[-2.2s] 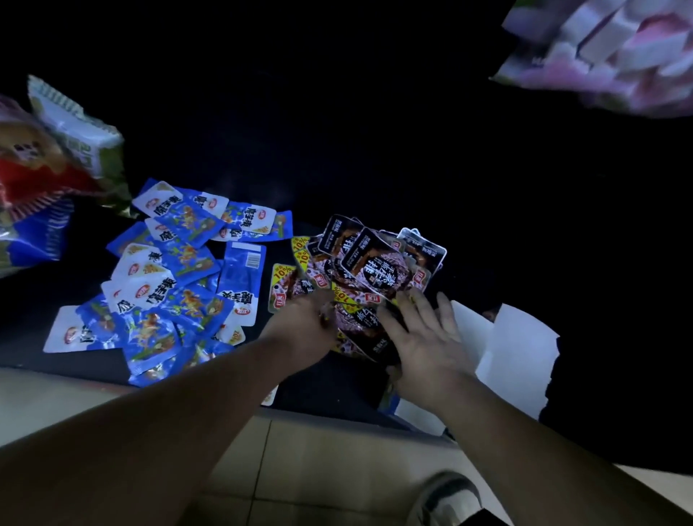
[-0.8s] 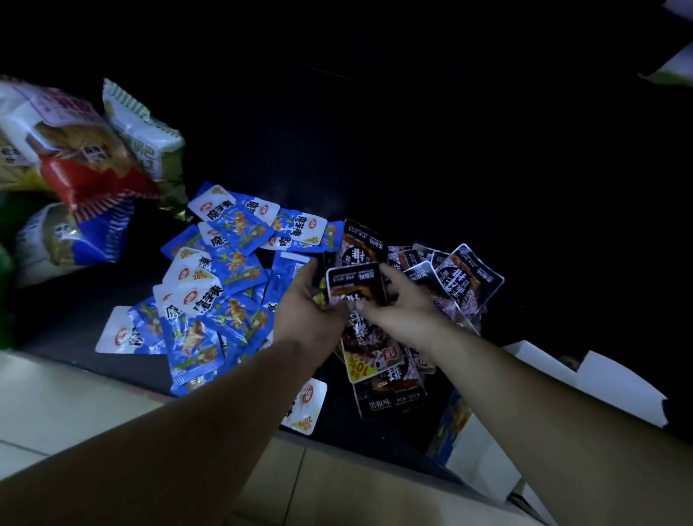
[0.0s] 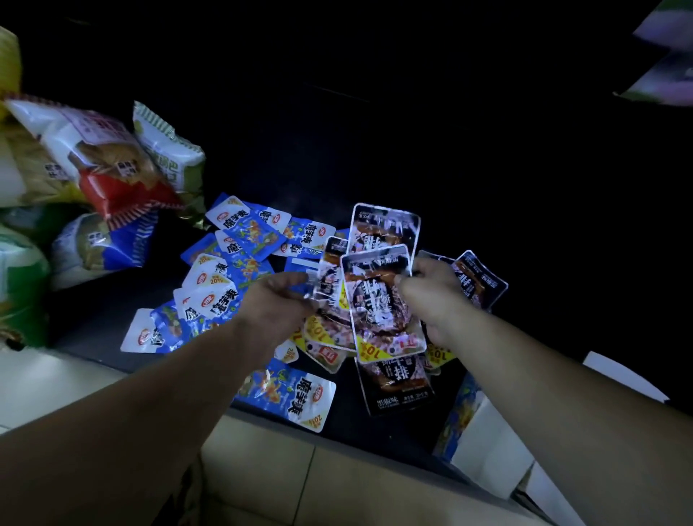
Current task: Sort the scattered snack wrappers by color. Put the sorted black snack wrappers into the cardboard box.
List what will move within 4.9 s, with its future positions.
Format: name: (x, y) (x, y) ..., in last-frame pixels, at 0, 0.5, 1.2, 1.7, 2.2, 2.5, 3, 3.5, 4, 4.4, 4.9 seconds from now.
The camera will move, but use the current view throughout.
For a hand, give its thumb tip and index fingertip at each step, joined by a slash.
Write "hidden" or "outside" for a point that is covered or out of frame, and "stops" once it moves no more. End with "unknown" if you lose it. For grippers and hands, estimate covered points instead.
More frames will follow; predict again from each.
stack of black snack packets: (378, 287) (381, 294) (527, 383) (690, 423) (645, 411) (632, 415) (604, 437) (596, 428) (581, 410) (586, 400) (601, 377)
left hand: (314, 304)/(305, 279) (330, 308)/(332, 262) (487, 341)/(497, 257) (634, 387)/(657, 385) (593, 383)/(609, 397) (575, 393)/(609, 410) (593, 496)/(606, 487) (580, 483)/(610, 478) (576, 505)/(572, 511) (572, 489)/(556, 451) (505, 438)/(512, 426)
right hand: (399, 283)/(404, 266) (396, 279)/(396, 281) (592, 377)/(610, 327) outside (678, 410)/outside (658, 435)/(690, 420) (659, 447)/(662, 426) (639, 439)/(632, 414) (552, 468)/(526, 417) (566, 443)/(550, 393) (562, 386)/(552, 366)

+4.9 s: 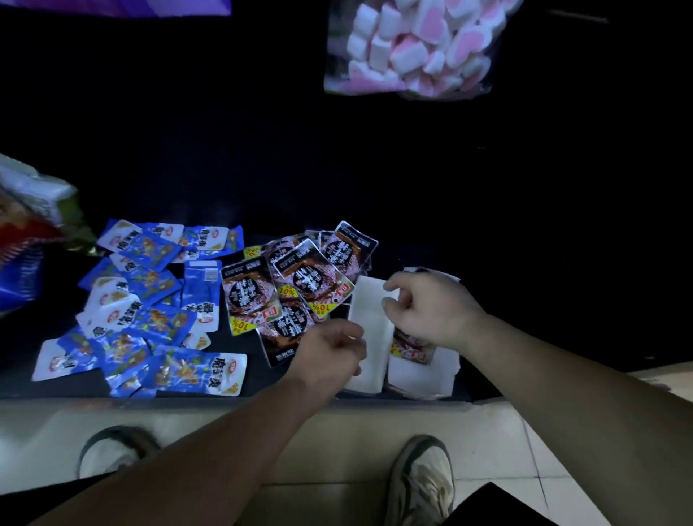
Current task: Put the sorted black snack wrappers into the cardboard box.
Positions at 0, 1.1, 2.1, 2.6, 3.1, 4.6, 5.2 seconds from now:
stack of black snack packets: (305, 279) (275, 276) (260, 282) (260, 284) (252, 283) (384, 318) (445, 297)
left hand: (357, 345)/(363, 336) (253, 304)/(236, 287) (228, 295)/(202, 281) (231, 306)/(214, 298) (238, 299)/(236, 285) (369, 326)/(371, 250) (427, 307)/(450, 258)
right hand: (385, 296)/(385, 286) (273, 261)/(302, 236) (260, 286)/(291, 241) (262, 286)/(292, 235) (260, 293)/(282, 238) (392, 308)/(406, 243) (448, 298)/(452, 249)

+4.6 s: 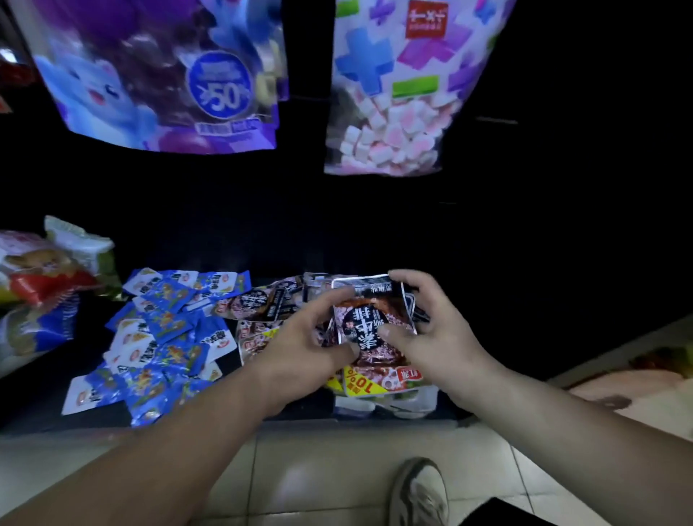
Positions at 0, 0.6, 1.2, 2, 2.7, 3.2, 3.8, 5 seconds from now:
stack of black snack packets: (370, 334) (418, 319) (412, 331) (407, 347) (407, 331) stops
stack of black snack packets: (265, 331) (265, 331) (265, 331) (265, 331) (265, 331) (260, 357) (275, 337) (280, 332)
left hand: (360, 341)/(359, 284) (405, 328)/(420, 289) (386, 342)/(411, 308) (378, 371)/(398, 355) (336, 365)/(350, 351) (254, 374)/(255, 359) (264, 350)/(256, 332) (277, 367)/(267, 318)
right hand: (377, 327)/(383, 278) (421, 321)/(420, 282) (419, 339)/(417, 309) (419, 368)/(424, 344) (374, 352)/(375, 340) (268, 361)/(272, 352) (295, 306)/(303, 291) (293, 326)/(307, 303)

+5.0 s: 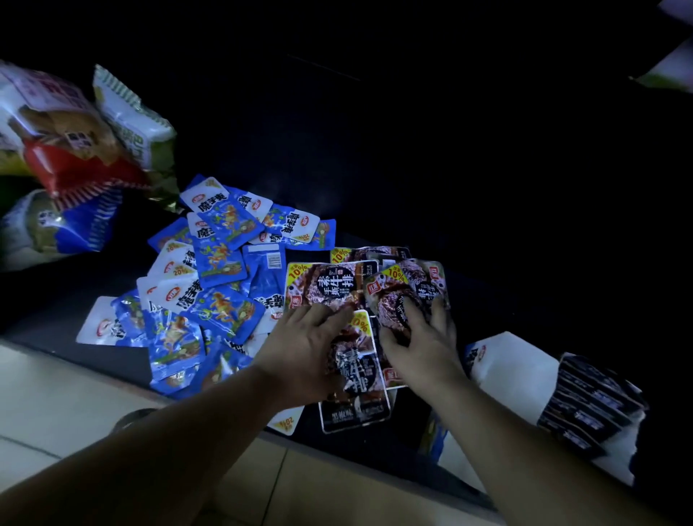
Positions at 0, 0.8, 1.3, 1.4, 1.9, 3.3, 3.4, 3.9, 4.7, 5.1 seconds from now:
stack of black snack packets: (368, 336) (368, 321) (368, 333) (362, 328) (366, 331) (482, 348) (505, 343) (480, 340) (581, 437) (560, 437)
left hand: (348, 377)/(351, 301) (340, 328)/(328, 268) (342, 331)/(314, 284) (335, 326)/(303, 284) (343, 320)/(328, 279) (476, 384)/(534, 370) (488, 373)/(548, 362) (481, 361)/(538, 348) (594, 469)/(646, 456) (543, 477)/(602, 493)
right hand: (383, 325)/(406, 294) (353, 334)/(403, 288) (354, 312)/(394, 274) (349, 310)/(388, 277) (346, 319)/(362, 278) (544, 404)/(561, 333) (573, 409)/(588, 338) (559, 392)/(575, 312) (641, 513)/(674, 456) (619, 501)/(642, 459)

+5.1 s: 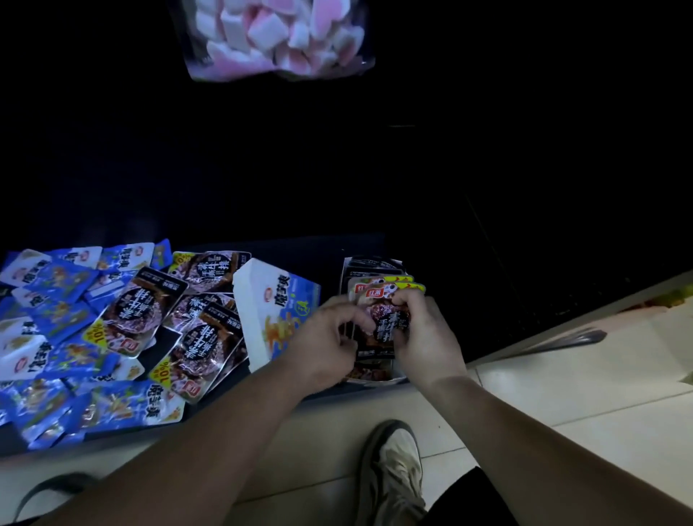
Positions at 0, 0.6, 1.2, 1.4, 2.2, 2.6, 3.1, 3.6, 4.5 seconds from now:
stack of black snack packets: (381, 317) (377, 329) (383, 321) (379, 318) (392, 308) stops
stack of black snack packets: (195, 320) (195, 320) (195, 320) (195, 320) (195, 320) (195, 320) (219, 321) (226, 318) (236, 322)
blue and white cardboard box: (275, 309) (275, 309) (275, 309) (275, 309) (293, 317) (299, 329) (268, 328) stops
left hand: (344, 343)/(371, 332) (348, 381)/(374, 360) (335, 386)/(356, 352) (280, 349)/(279, 341) (286, 359)/(291, 340) (290, 381)/(298, 350) (158, 400)/(166, 374) (156, 336)/(138, 302) (188, 358)/(179, 325)
right hand: (399, 333)/(395, 300) (377, 377)/(350, 354) (344, 335)/(343, 330) (344, 321)/(347, 347) (304, 322)/(305, 306) (284, 319)/(296, 307) (173, 348)/(188, 325) (178, 383)/(201, 301) (182, 287)/(201, 270)

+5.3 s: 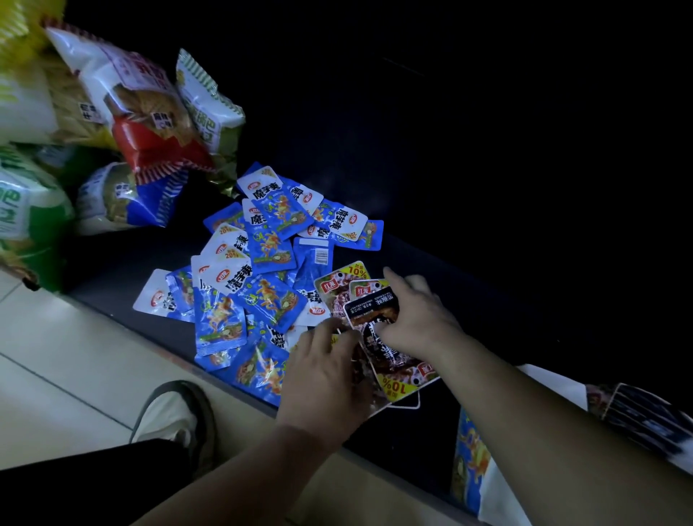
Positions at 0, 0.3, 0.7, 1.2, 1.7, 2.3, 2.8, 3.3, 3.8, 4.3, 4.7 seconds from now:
stack of black snack packets: (381, 342) (367, 349) (382, 370) (383, 382) (387, 363) (380, 360) (384, 339) (507, 373) outside outside outside
left hand: (373, 388)/(362, 341) (361, 407)/(343, 335) (347, 364)/(332, 325) (367, 406)/(358, 370) (370, 379)/(350, 326) (358, 347)/(363, 322) (355, 348)/(374, 312) (469, 390)/(532, 350) outside outside (663, 525)/outside
right hand: (378, 325)/(388, 264) (371, 346)/(342, 277) (367, 349)/(368, 279) (382, 373)/(388, 302) (385, 357)/(419, 286) (371, 349)/(419, 282) (392, 330)/(415, 271) (549, 390)/(565, 373) outside outside outside

